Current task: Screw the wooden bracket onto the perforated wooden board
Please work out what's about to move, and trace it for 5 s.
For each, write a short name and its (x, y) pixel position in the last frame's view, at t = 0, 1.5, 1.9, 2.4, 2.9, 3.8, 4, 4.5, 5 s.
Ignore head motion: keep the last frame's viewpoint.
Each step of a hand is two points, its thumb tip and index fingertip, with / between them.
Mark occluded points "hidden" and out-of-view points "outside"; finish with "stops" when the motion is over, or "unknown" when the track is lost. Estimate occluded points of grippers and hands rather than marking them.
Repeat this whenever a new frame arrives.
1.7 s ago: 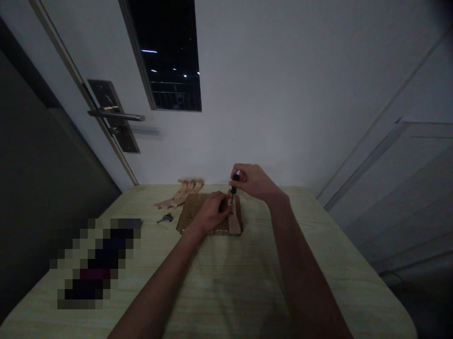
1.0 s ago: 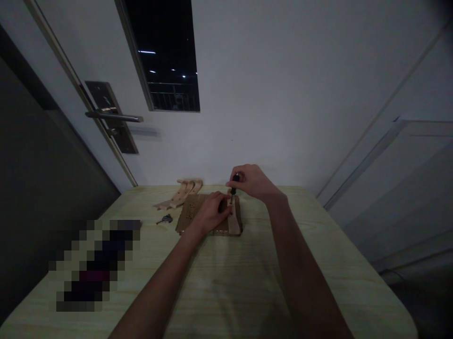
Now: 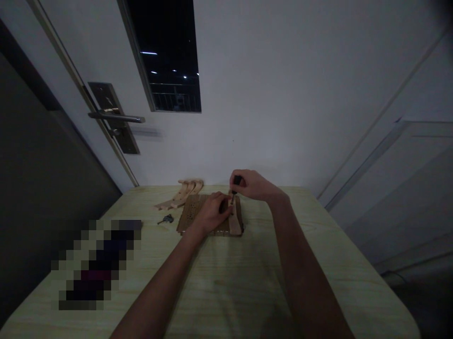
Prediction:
right hand: (232, 188)/(232, 188) (227, 187)/(234, 186) (224, 187)/(233, 186) (224, 186)/(236, 186) (224, 174)/(231, 180) (233, 179)/(228, 176) (236, 181)/(224, 177) (239, 181)/(225, 179) (235, 181)/(228, 179)

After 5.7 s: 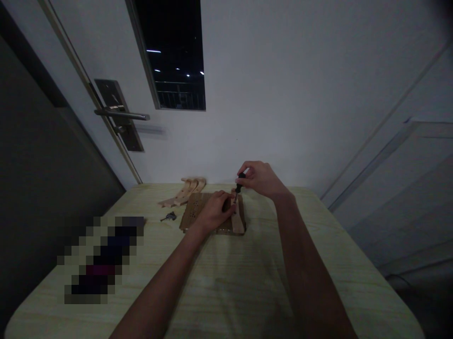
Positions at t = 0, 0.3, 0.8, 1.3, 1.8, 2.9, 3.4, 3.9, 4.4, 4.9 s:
right hand: (237, 181)/(239, 178) (236, 182)/(243, 180) (237, 182)/(235, 181) (247, 183)/(235, 181) (240, 182)/(236, 179) (237, 180)/(237, 181) (242, 178)/(234, 176) (238, 179)/(234, 176) (236, 178)/(236, 177) (234, 180)/(239, 178)

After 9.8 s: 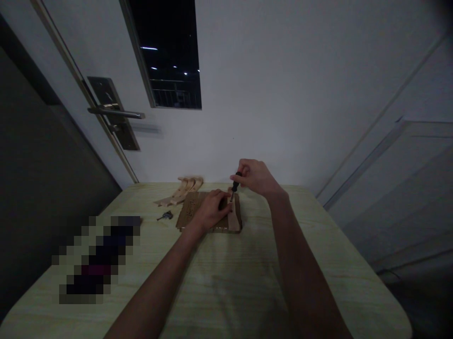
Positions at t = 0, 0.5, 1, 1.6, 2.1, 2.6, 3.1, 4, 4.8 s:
right hand: (232, 178)/(239, 177) (232, 177)/(228, 174) (240, 180)/(229, 175) (237, 179)/(231, 175) (235, 179)/(231, 175) (236, 179)/(232, 174) (235, 180)/(232, 174) (236, 179)/(234, 175) (234, 179)/(236, 177)

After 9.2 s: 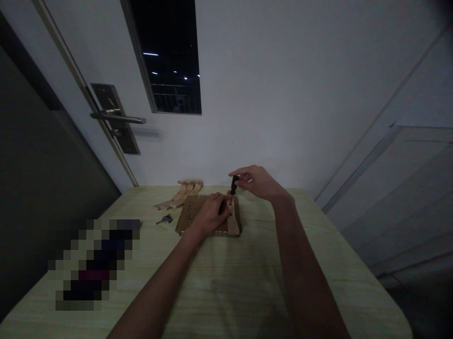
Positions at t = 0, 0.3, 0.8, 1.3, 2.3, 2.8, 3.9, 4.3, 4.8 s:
right hand: (236, 182)/(229, 176) (232, 186)/(228, 184) (231, 184)/(232, 180) (228, 184)/(236, 182) (235, 183)/(228, 177) (232, 185)/(230, 179) (228, 183)/(234, 180) (228, 184)/(234, 179) (232, 182)/(226, 178)

